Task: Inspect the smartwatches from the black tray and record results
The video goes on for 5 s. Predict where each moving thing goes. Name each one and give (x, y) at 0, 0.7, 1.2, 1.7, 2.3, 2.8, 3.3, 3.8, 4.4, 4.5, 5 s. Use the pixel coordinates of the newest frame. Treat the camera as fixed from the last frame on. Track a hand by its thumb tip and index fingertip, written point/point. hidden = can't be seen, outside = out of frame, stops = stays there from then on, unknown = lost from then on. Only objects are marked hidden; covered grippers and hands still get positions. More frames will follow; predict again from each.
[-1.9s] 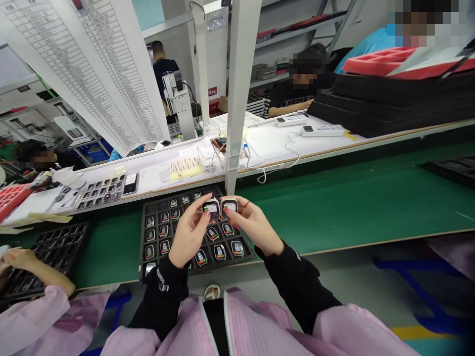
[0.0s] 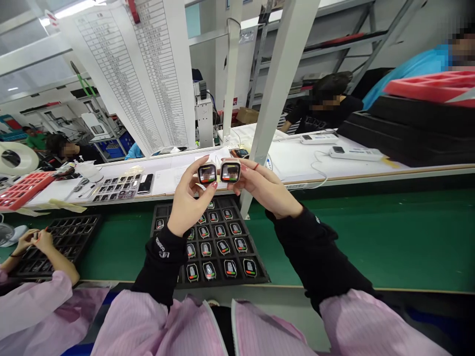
smartwatch with black screen: (207, 174) (200, 230) (206, 234) (199, 230) (145, 176) (132, 176) (162, 193) (205, 220) (214, 223) (214, 224) (216, 227)
smartwatch with black screen: (230, 172) (231, 237) (230, 238) (230, 240) (230, 240) (230, 240) (230, 240) hidden hidden hidden hidden
left hand: (219, 183)/(208, 158) (209, 237)/(199, 218) (217, 247)/(204, 222) (205, 238)/(197, 215) (152, 185)/(139, 165) (138, 183)/(125, 164) (168, 199)/(159, 182) (212, 228)/(204, 205) (221, 232)/(213, 208) (222, 233)/(214, 209) (222, 238)/(215, 213)
right hand: (238, 167)/(222, 163) (229, 241)/(228, 229) (214, 242)/(212, 237) (242, 226)/(241, 230) (232, 253)/(231, 243) (220, 257)/(222, 255) (220, 238)/(222, 236) (207, 214)/(211, 217) (216, 216)/(219, 220) (217, 216)/(220, 221) (217, 220)/(221, 224)

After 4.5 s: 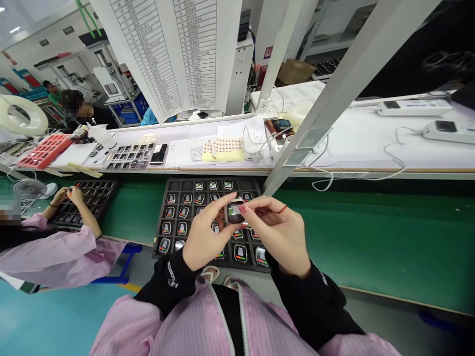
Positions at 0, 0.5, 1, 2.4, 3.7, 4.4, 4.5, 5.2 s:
smartwatch with black screen: (235, 213) (236, 215) (233, 217) (216, 218) (187, 185) stops
smartwatch with black screen: hidden hidden hidden hidden (248, 215) (225, 218) (221, 220) (212, 217)
left hand: (243, 225)/(237, 195) (243, 231)/(238, 200) (245, 241)/(234, 205) (213, 227)/(208, 200) (248, 225)/(251, 212) (228, 231)/(230, 212) (225, 233)/(226, 213) (216, 227)/(219, 207)
right hand: (241, 207)/(243, 211) (241, 212)/(244, 215) (240, 218)/(242, 222) (211, 223)/(202, 208) (255, 237)/(252, 232) (231, 227)/(231, 226) (226, 228)/(227, 227) (243, 227)/(241, 229)

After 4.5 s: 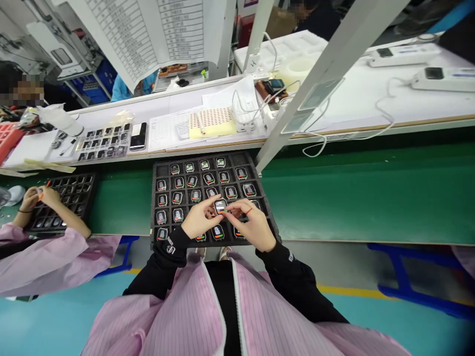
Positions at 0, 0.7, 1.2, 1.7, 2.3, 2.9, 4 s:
smartwatch with black screen: (220, 206) (211, 204) (177, 160) (185, 184) (221, 233) (219, 234) (211, 227)
left hand: (224, 217)/(222, 195) (215, 213)/(215, 191) (200, 168)/(187, 130) (207, 182)/(194, 141) (233, 231)/(218, 193) (233, 229)/(217, 193) (230, 237)/(208, 194)
right hand: (226, 212)/(226, 211) (245, 210)/(243, 212) (233, 224)/(228, 216) (241, 215)/(236, 206) (231, 218)/(232, 213) (228, 213)/(227, 212) (225, 203)/(218, 201)

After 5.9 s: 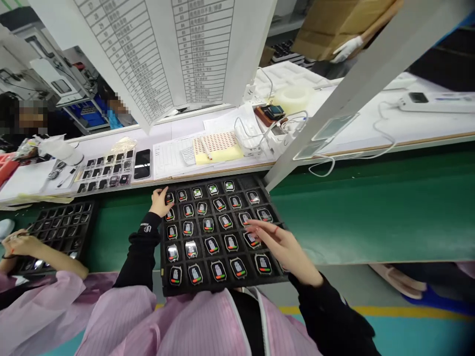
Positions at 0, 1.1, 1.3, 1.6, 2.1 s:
smartwatch with green test screen: (197, 193) (201, 191) (202, 195) (200, 210) (209, 235)
smartwatch with green test screen: (229, 186) (231, 183) (231, 194) (225, 208) (228, 226)
left hand: (172, 202)/(168, 188) (197, 184)/(201, 185) (206, 197)/(204, 187) (198, 209)/(200, 198) (210, 239)/(207, 220)
right hand: (254, 226)/(247, 220) (233, 178)/(229, 184) (233, 186)/(228, 190) (226, 203)/(222, 200) (225, 229)/(221, 220)

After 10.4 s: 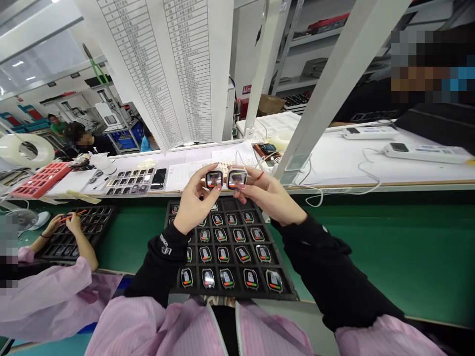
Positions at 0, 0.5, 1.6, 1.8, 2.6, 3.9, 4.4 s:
smartwatch with green test screen: (214, 179) (213, 198) (198, 206) (201, 204) hidden (200, 205) (200, 205)
smartwatch with green test screen: (237, 179) (231, 197) (232, 206) stops
smartwatch with green test screen: (215, 207) (215, 207) (215, 207) (215, 207) (213, 204) (213, 229) (221, 217)
left hand: (222, 185)/(218, 166) (219, 203)/(216, 186) (202, 212)/(198, 201) (205, 210)/(201, 200) (216, 209)/(212, 201) (216, 240)/(213, 221) (222, 228)/(222, 207)
right hand: (236, 184)/(227, 169) (231, 201)/(224, 188) (229, 210)/(232, 201) (229, 208)/(232, 199) (243, 222)/(238, 219) (220, 230)/(218, 231) (224, 218)/(218, 213)

